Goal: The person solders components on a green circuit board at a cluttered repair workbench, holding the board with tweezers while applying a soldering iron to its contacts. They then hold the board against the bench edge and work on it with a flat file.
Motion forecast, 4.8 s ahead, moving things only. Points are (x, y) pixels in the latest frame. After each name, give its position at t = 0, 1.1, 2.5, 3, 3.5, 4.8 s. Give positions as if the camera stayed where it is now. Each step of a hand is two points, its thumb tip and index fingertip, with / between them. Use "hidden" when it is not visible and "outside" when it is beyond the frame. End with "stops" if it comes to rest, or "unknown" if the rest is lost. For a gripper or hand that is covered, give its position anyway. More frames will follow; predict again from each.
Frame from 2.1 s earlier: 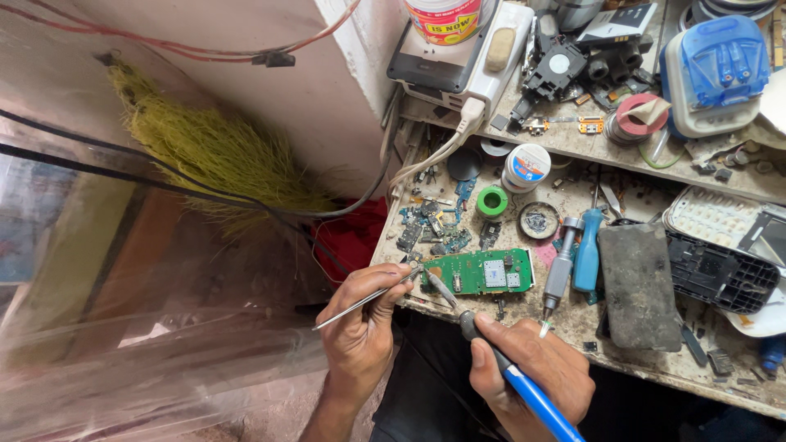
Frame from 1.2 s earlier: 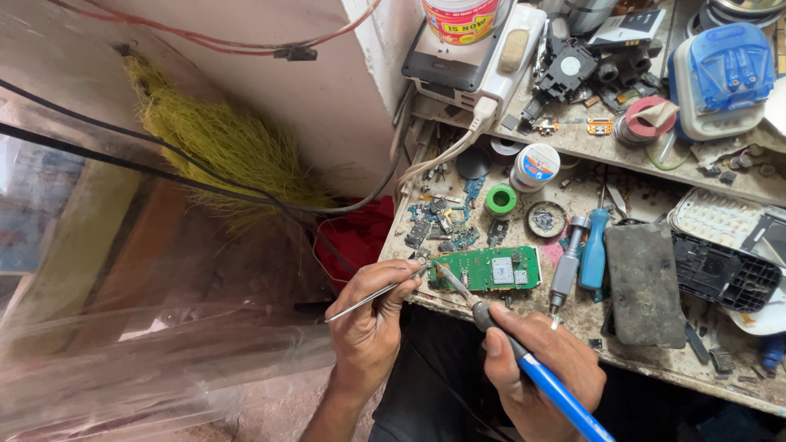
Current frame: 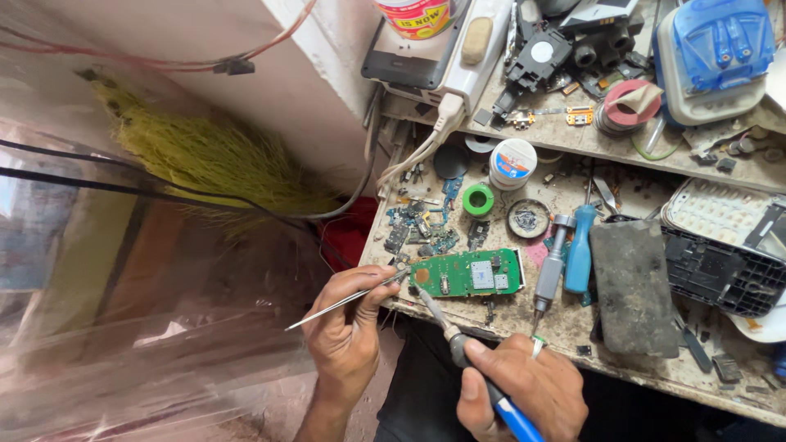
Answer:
blue-handled soldering iron: (491, 393) (500, 391) (504, 364) (527, 337) (528, 336) (540, 325)
metal tweezers: (346, 301) (353, 293) (365, 285) (394, 267) (397, 265) (406, 257)
left hand: (386, 286)/(379, 276) (390, 282)/(387, 272) (402, 275)/(399, 264) (426, 259)/(422, 249) (429, 258)/(425, 248) (439, 250)/(436, 241)
right hand: (470, 361)/(476, 340) (473, 359)/(483, 338) (480, 334)/(491, 313) (500, 315)/(512, 295) (503, 313)/(515, 291) (514, 304)/(525, 284)

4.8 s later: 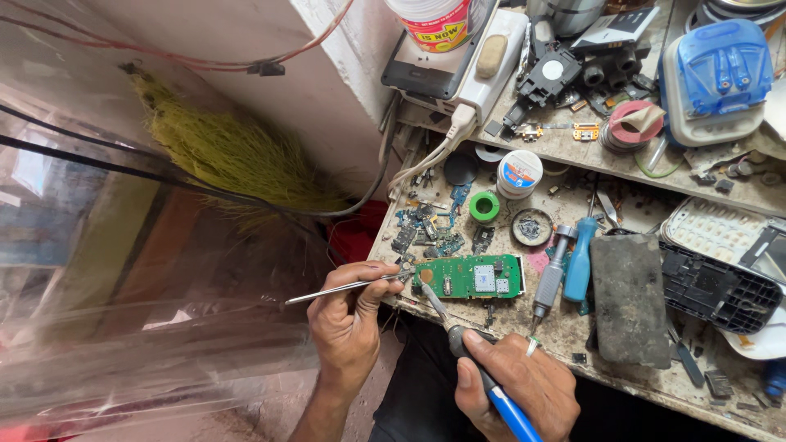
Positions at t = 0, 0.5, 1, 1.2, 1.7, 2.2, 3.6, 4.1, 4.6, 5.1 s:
blue-handled soldering iron: (488, 382) (505, 368) (502, 370) (514, 357) (559, 330) (458, 327) hidden hidden hidden hidden
metal tweezers: (346, 287) (367, 279) (365, 281) (380, 274) (373, 290) hidden hidden hidden hidden (478, 209)
left hand: (385, 281)/(382, 270) (402, 274)/(399, 264) (401, 276)/(398, 266) (412, 271)/(410, 262) (403, 292)/(397, 281) (478, 392)/(485, 376) unknown
right hand: (461, 353)/(474, 330) (479, 339)/(492, 320) (477, 342)/(490, 323) (488, 332)/(501, 314) (527, 309)/(541, 291) (477, 300)/(465, 270) unknown

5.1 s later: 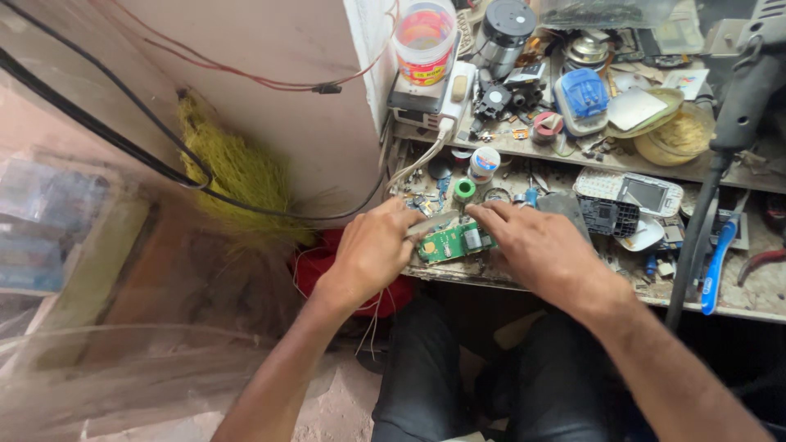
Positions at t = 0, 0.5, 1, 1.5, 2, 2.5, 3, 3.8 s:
metal tweezers: (424, 227) (394, 262) (402, 284) (407, 285) (422, 292) (426, 289) (431, 288) (377, 344)
green circuit board: (454, 242) (458, 249) (458, 257) (457, 261) (465, 255) (467, 255) (462, 268) (463, 261)
dark grey rectangular block: (562, 215) (562, 215) (562, 215) (566, 219) (569, 223) (571, 226) (457, 245) (457, 257)
left hand: (410, 232)/(419, 220) (395, 263)/(399, 245) (424, 281)/(435, 291) (429, 286)/(438, 293) (443, 292)/(456, 300) (448, 288)/(460, 293) (452, 289)/(463, 295) (401, 330)/(409, 319)
right hand: (498, 258)/(474, 207) (507, 250)/(467, 219) (501, 244)/(457, 216) (475, 239)/(458, 221) (525, 221)/(507, 188) (563, 249)/(601, 204) (478, 274)/(468, 211) (584, 303)/(591, 285)

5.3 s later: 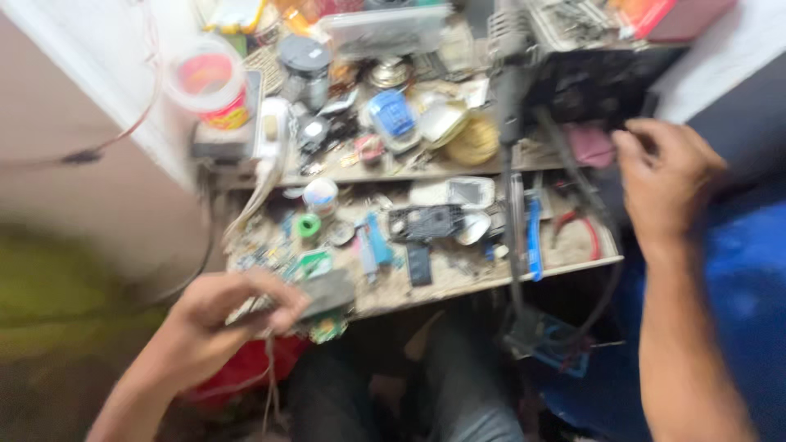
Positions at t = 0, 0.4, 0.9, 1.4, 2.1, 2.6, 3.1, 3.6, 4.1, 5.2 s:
metal tweezers: (252, 312) (214, 391) hidden hidden hidden (312, 276) (325, 276) (334, 276) stops
grey hot air gun: (511, 71) (511, 71) (511, 71) (511, 71) (511, 71) (512, 102) (496, 207) (475, 335) (354, 348) (351, 339)
left hand: (283, 322)/(288, 311) (222, 394)/(227, 378) (228, 424)/(233, 409) outside/(233, 433) (238, 425)/(244, 409) (321, 296)/(317, 284) (335, 298)/(332, 291) (346, 297)/(335, 286) (342, 297)/(338, 288) (344, 298)/(344, 283)
right hand: (624, 148)/(633, 144) (653, 79)/(657, 76) (563, 123)/(584, 117) (570, 126)/(583, 112) (574, 128)/(584, 111) (505, 105)/(520, 99) (515, 112)/(521, 114) (410, 333)/(425, 326) (308, 335)/(322, 333) (310, 330)/(322, 326)

